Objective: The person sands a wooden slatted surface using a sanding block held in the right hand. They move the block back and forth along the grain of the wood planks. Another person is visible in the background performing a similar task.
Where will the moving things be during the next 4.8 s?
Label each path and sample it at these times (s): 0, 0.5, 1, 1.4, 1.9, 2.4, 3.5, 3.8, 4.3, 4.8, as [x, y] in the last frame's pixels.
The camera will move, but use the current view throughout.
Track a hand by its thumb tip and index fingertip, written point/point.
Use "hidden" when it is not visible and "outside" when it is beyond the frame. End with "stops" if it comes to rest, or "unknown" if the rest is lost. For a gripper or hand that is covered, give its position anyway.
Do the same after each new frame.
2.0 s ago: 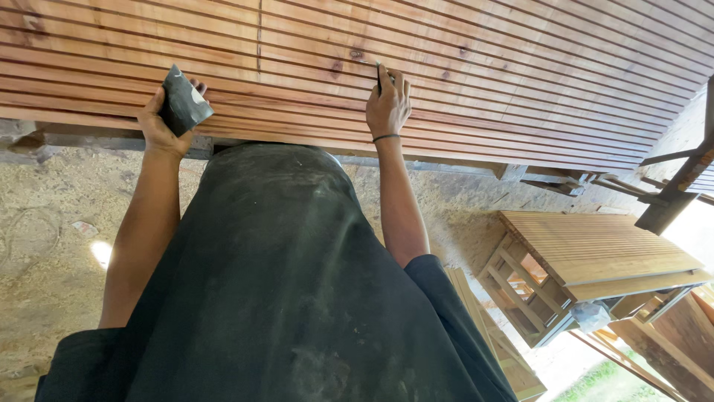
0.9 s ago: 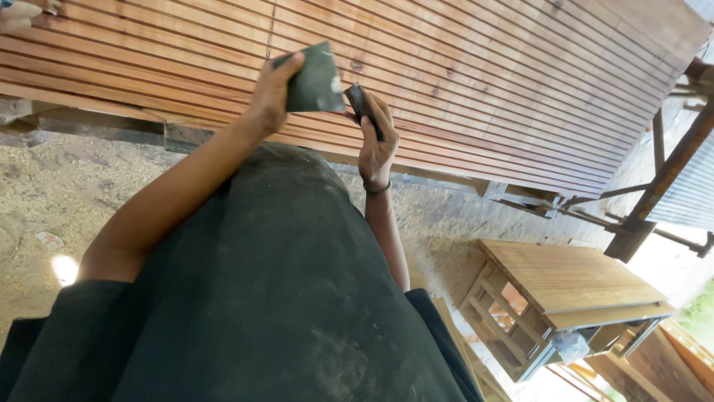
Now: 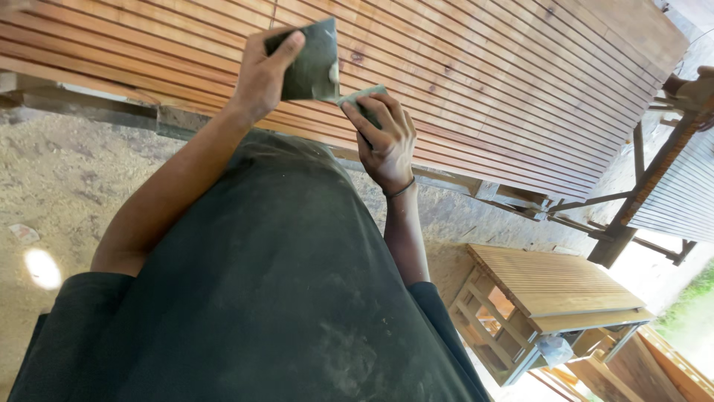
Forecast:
large dark scraper blade with putty: [306, 63] [251, 54] [259, 59] [254, 59] [247, 61] [301, 52] [209, 58] [214, 59] [211, 62] [319, 66]
small dark scraper blade: [365, 108] [377, 72] [382, 70] [387, 83] [350, 49] [348, 79] [368, 54] [365, 56] [412, 75] [384, 90]
left hand: [295, 37]/[304, 46] [233, 32]/[245, 45] [241, 35]/[248, 41] [236, 33]/[246, 42] [226, 34]/[234, 37] [279, 21]/[286, 23] [170, 41]/[190, 36] [176, 40]/[195, 37] [176, 43]/[196, 40] [305, 36]/[302, 38]
right hand: [361, 125]/[346, 106] [376, 80]/[373, 62] [373, 85]/[374, 54] [380, 89]/[387, 67] [339, 61]/[351, 42] [350, 90]/[341, 60] [361, 52]/[363, 51] [357, 55]/[361, 54] [410, 74]/[415, 80] [395, 88]/[389, 75]

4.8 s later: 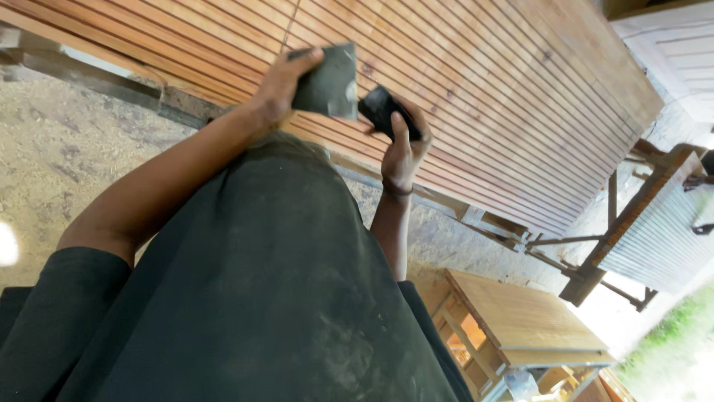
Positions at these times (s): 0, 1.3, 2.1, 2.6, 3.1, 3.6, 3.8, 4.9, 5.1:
large dark scraper blade with putty: [326, 83] [329, 78] [98, 77] [64, 120] [145, 79] [307, 72] [291, 69] [252, 73] [285, 83]
small dark scraper blade: [387, 113] [393, 119] [358, 81] [332, 70] [339, 78] [369, 111] [369, 131] [365, 133] [347, 130]
left hand: [316, 53]/[312, 54] [314, 51]/[332, 54] [10, 64]/[29, 43] [6, 128]/[27, 111] [104, 70]/[111, 48] [283, 47]/[307, 42] [268, 43]/[290, 37] [227, 39]/[242, 57] [263, 50]/[274, 54]
right hand: [397, 112]/[392, 99] [393, 128]/[403, 101] [359, 81]/[346, 71] [341, 79]/[321, 76] [344, 83]/[330, 69] [368, 116]/[357, 91] [370, 134]/[356, 106] [363, 137]/[351, 112] [348, 134]/[336, 111]

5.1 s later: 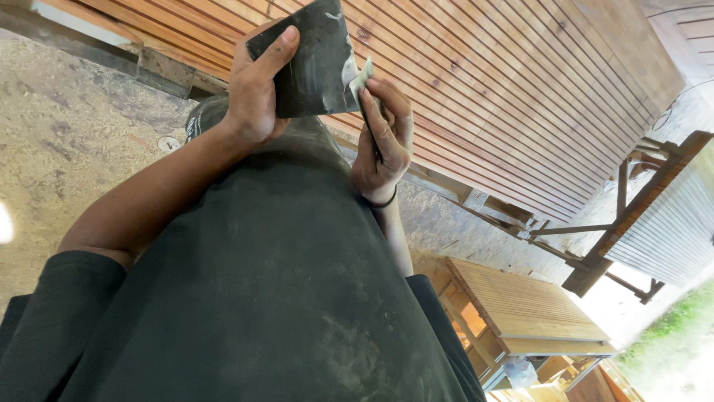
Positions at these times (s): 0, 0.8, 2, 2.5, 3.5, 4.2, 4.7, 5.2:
large dark scraper blade with putty: [309, 64] [250, 31] [212, 28] [215, 31] [232, 34] [208, 35] [190, 36] [303, 11]
small dark scraper blade: [370, 117] [342, 104] [389, 15] [392, 21] [414, 28] [402, 53] [387, 43] [366, 30]
left hand: [288, 27]/[299, 31] [203, 3]/outside [189, 8]/[210, 1] [193, 11]/[212, 7] [211, 10]/[227, 7] unknown
right hand: [371, 121]/[362, 97] [343, 122]/[331, 101] [386, 24]/[388, 7] [381, 38]/[384, 14] [413, 28]/[412, 17] [402, 54]/[401, 38] [371, 15]/[376, 14] [367, 41]/[368, 11]

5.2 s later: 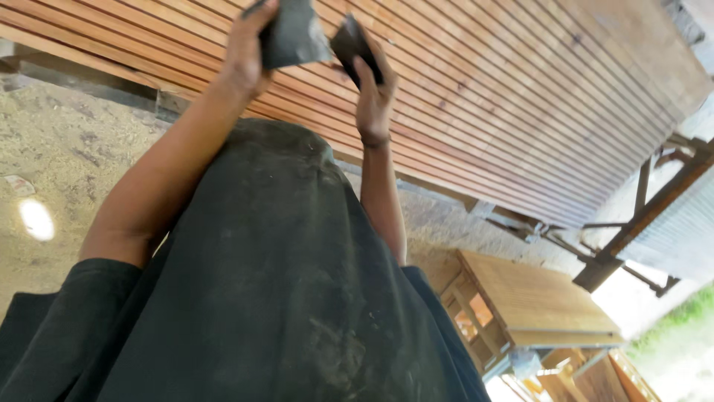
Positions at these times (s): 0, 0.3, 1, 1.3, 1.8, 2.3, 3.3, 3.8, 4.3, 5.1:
large dark scraper blade with putty: [290, 33] [310, 48] [158, 38] [186, 37] [214, 29] [226, 31] [285, 77] [209, 85] [227, 77] [211, 65]
small dark scraper blade: [355, 50] [357, 93] [374, 48] [374, 45] [374, 40] [429, 37] [340, 111] [339, 118] [355, 65] [360, 35]
left hand: [269, 6]/[282, 3] [284, 17]/[296, 16] [119, 19]/[145, 14] [151, 18]/[174, 9] [179, 7]/[199, 3] [194, 6]/[217, 6] [244, 52]/[277, 52] [168, 56]/[193, 64] [198, 50]/[216, 57] [177, 39]/[181, 39]
right hand: [356, 61]/[355, 31] [357, 94]/[350, 67] [387, 48]/[383, 46] [386, 46]/[382, 43] [383, 40]/[372, 43] [444, 37]/[447, 20] [344, 136]/[333, 109] [342, 124]/[337, 95] [366, 64]/[355, 52] [371, 33]/[365, 30]

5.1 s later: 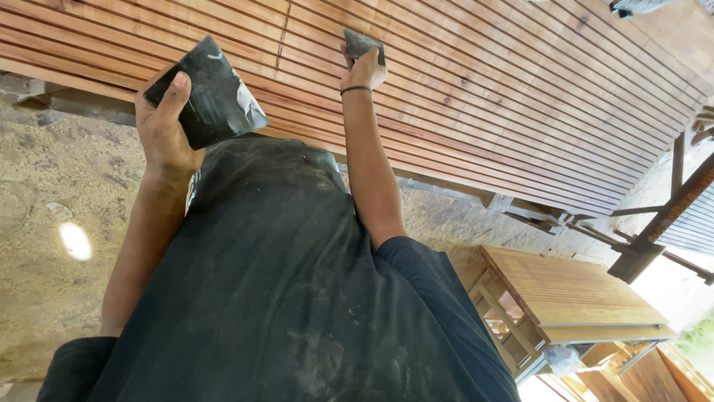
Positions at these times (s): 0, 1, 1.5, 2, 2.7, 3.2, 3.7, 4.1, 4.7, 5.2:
large dark scraper blade with putty: [212, 96] [247, 79] [229, 93] [224, 106] [183, 66] [142, 48] [153, 50] [154, 51] [146, 43] [146, 36]
small dark scraper blade: [364, 47] [353, 75] [312, 129] [313, 135] [332, 123] [393, 62] [400, 23] [398, 29] [419, 28] outside
left hand: [179, 76]/[183, 74] [223, 60]/[238, 50] [192, 72]/[222, 73] [206, 86]/[222, 103] [144, 44]/[164, 36] [109, 44]/[127, 23] [120, 42]/[137, 27] [120, 38]/[138, 23] [116, 31]/[131, 17] [115, 31]/[131, 15]
right hand: [374, 45]/[368, 42] [368, 81]/[357, 63] [311, 128]/[295, 106] [311, 155]/[288, 136] [335, 121]/[328, 103] [395, 66]/[393, 51] [400, 26]/[396, 10] [395, 38]/[395, 10] [417, 29]/[416, 14] [386, 3]/outside

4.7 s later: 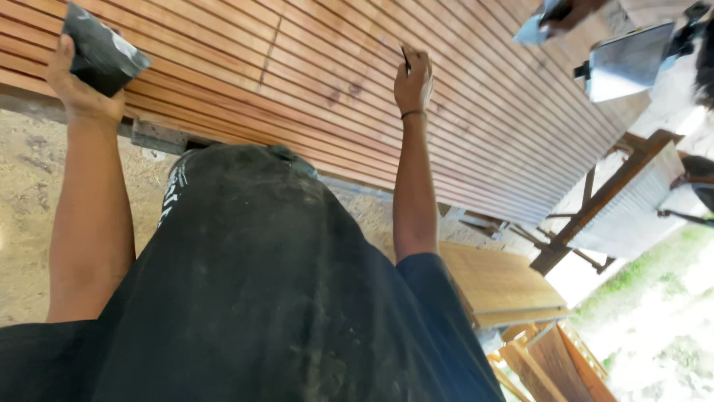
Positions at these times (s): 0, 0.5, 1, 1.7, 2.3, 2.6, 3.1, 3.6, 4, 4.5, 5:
large dark scraper blade with putty: [103, 53] [103, 46] [111, 54] [109, 49] [102, 49] [106, 55] [106, 47] [116, 60] [287, 63] [192, 15] [172, 80]
small dark scraper blade: [406, 59] [376, 22] [388, 64] [399, 68] [377, 57] [382, 63] [398, 67] [370, 49] [334, 103] [370, 87] [365, 64]
left hand: [64, 39]/[82, 20] [63, 39]/[83, 19] [72, 40]/[92, 22] [69, 37]/[85, 18] [65, 40]/[83, 21] [69, 46]/[87, 29] [65, 39]/[82, 20] [83, 46]/[102, 34] [267, 37]/[277, 38] outside [144, 62]/[162, 58]
right hand: [404, 60]/[404, 44] [376, 30]/[380, 22] [389, 67]/[386, 48] [400, 73]/[397, 56] [375, 61]/[375, 46] [380, 79]/[379, 55] [398, 78]/[397, 59] [370, 49]/[371, 39] [337, 110]/[330, 85] [381, 91]/[374, 77] [378, 70]/[375, 64]

